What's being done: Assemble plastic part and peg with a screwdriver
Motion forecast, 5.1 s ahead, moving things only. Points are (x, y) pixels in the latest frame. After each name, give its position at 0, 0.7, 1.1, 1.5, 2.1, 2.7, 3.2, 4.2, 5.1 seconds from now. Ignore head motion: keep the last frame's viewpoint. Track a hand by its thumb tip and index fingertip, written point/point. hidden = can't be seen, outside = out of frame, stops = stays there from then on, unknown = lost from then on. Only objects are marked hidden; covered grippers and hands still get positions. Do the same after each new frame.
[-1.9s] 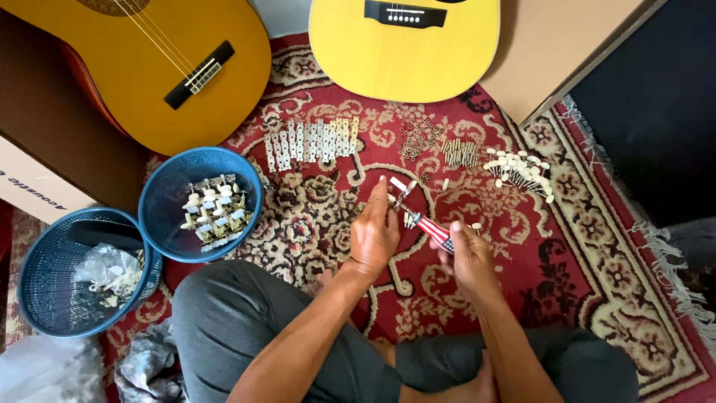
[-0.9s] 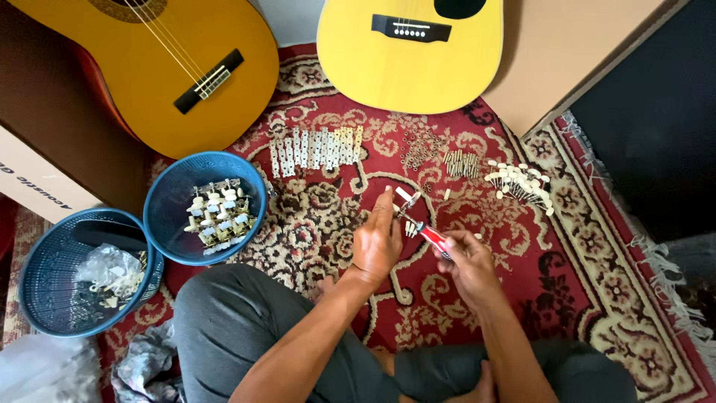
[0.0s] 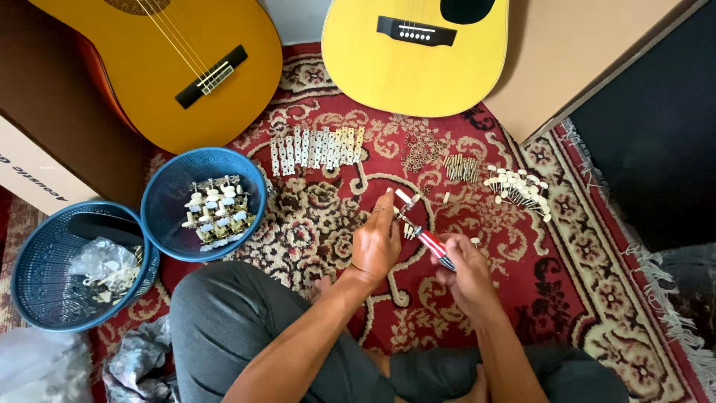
right hand: (450, 243)/(441, 242) (461, 233)/(440, 248) (448, 241)/(436, 243) (445, 248)/(444, 238) (439, 247)/(440, 236) (439, 247)/(440, 235) (440, 255)/(441, 242) (442, 251)/(444, 241) (456, 244)/(439, 254)

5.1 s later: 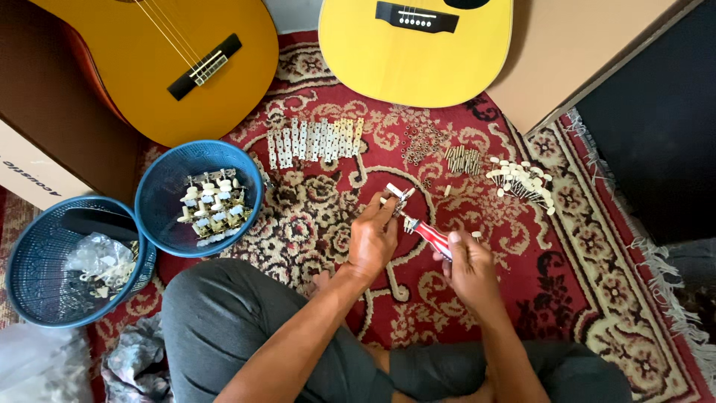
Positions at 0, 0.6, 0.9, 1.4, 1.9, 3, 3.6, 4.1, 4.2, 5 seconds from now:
right hand: (457, 239)/(440, 249) (441, 246)/(448, 238) (435, 256)/(447, 237) (451, 239)/(447, 238) (450, 239)/(444, 235) (440, 249)/(447, 235) (450, 237)/(440, 241) (433, 252)/(432, 241) (430, 251)/(432, 238) (424, 255)/(428, 246)

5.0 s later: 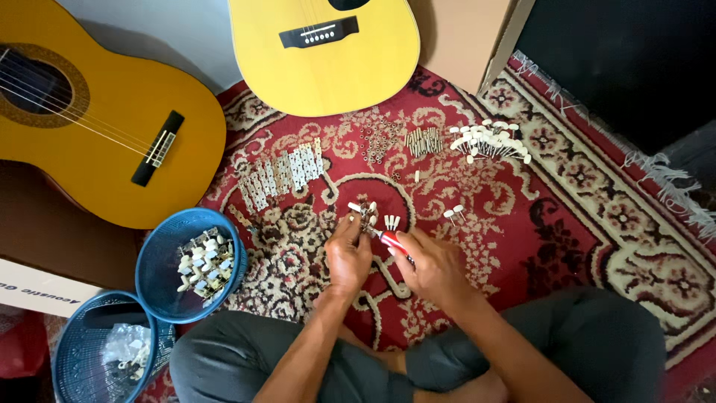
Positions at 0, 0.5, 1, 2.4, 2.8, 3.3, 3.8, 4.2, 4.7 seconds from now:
stars-and-stripes screwdriver: (395, 243) (397, 242) (403, 260) (415, 273) stops
three-peg guitar tuner assembly: (367, 221) (362, 215) (347, 211) (366, 202) (385, 215) (386, 219) (383, 221) (374, 217) (379, 233)
left hand: (365, 235)/(361, 217) (370, 232)/(361, 212) (353, 215)/(345, 201) (366, 208)/(368, 205) (387, 222)/(388, 218) (388, 225)/(388, 223) (386, 224)/(387, 224) (378, 221)/(378, 222) (353, 201)/(343, 206)
right hand: (393, 251)/(396, 241) (404, 237)/(393, 244) (411, 274)/(409, 264) (415, 187)/(417, 187) (398, 230)/(402, 222) (397, 229)/(399, 225) (397, 228)/(394, 228) (385, 240)/(383, 221) (404, 252)/(393, 237)

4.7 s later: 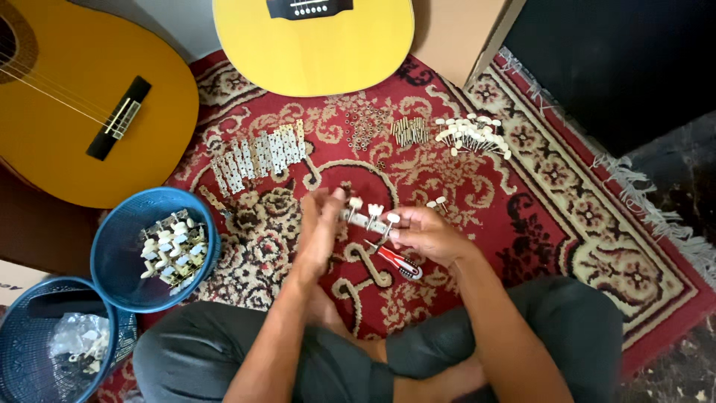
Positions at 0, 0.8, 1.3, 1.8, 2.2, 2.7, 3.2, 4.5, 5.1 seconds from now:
three-peg guitar tuner assembly: (369, 219) (386, 244) (383, 235) (379, 236) (378, 235) (347, 212) (338, 203) (386, 223) (382, 225)
left hand: (346, 186)/(332, 190) (390, 254)/(394, 244) (388, 243)/(388, 239) (382, 242)/(380, 241) (386, 242)/(383, 249) (344, 204)/(366, 209) (339, 195)/(353, 205) (402, 231)/(398, 221) (395, 231)/(387, 231)
right hand: (393, 240)/(382, 225) (399, 238)/(383, 235) (390, 221)/(380, 233) (384, 222)/(382, 233) (383, 216)/(377, 226) (386, 160)/(383, 155) (372, 154)/(373, 153) (397, 218)/(396, 216) (392, 219)/(390, 217)

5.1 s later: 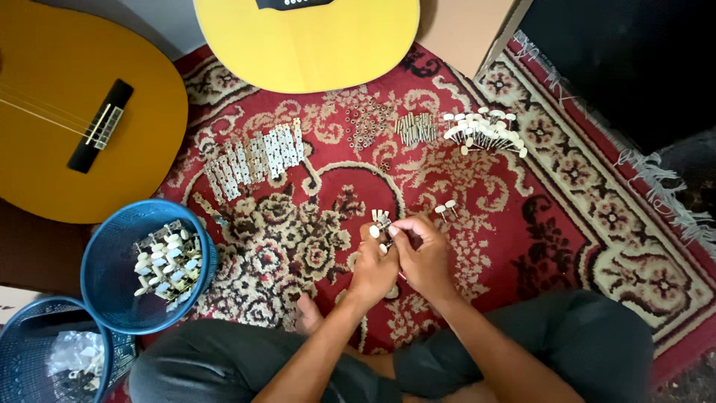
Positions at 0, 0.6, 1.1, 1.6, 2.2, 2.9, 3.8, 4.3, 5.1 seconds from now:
stars-and-stripes screwdriver: (406, 274) (406, 274) (406, 274) (406, 274) (397, 262) (410, 232) (408, 234) (410, 242) (402, 241)
three-peg guitar tuner assembly: (381, 234) (382, 236) (384, 241) (383, 244) (353, 227) (372, 237) (372, 238) (370, 232) (358, 219)
left hand: (395, 241)/(387, 240) (397, 250)/(392, 245) (403, 251)/(407, 241) (397, 237)/(394, 232) (367, 219)/(365, 221) (385, 238)/(382, 236) (384, 240)/(382, 239) (382, 242)/(366, 227) (375, 229)/(357, 212)
right hand: (393, 230)/(390, 228) (390, 230)/(390, 229) (391, 229)/(392, 229) (410, 221)/(408, 219) (405, 272)/(402, 268) (421, 237)/(412, 222) (416, 241)/(408, 230) (418, 256)/(419, 240) (410, 244)/(411, 229)

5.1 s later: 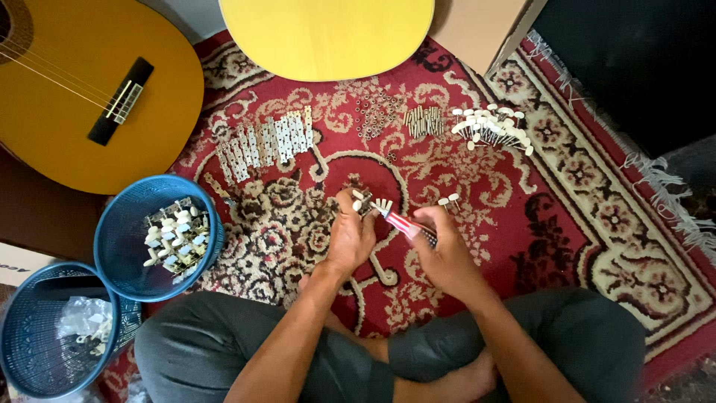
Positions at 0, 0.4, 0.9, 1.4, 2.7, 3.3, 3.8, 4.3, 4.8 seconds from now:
left hand: (379, 215)/(363, 198) (376, 214)/(361, 194) (371, 212)/(357, 191) (370, 213)/(357, 193) (387, 221)/(368, 199) (384, 223)/(368, 199) (378, 225)/(363, 204) (374, 227)/(357, 213) (363, 216)/(344, 202)
right hand: (413, 229)/(414, 215) (409, 233)/(412, 212) (399, 250)/(412, 226) (395, 242)/(399, 235) (406, 234)/(408, 223) (408, 226)/(406, 220) (408, 235)/(404, 227) (408, 237)/(408, 220) (403, 225)/(400, 214)

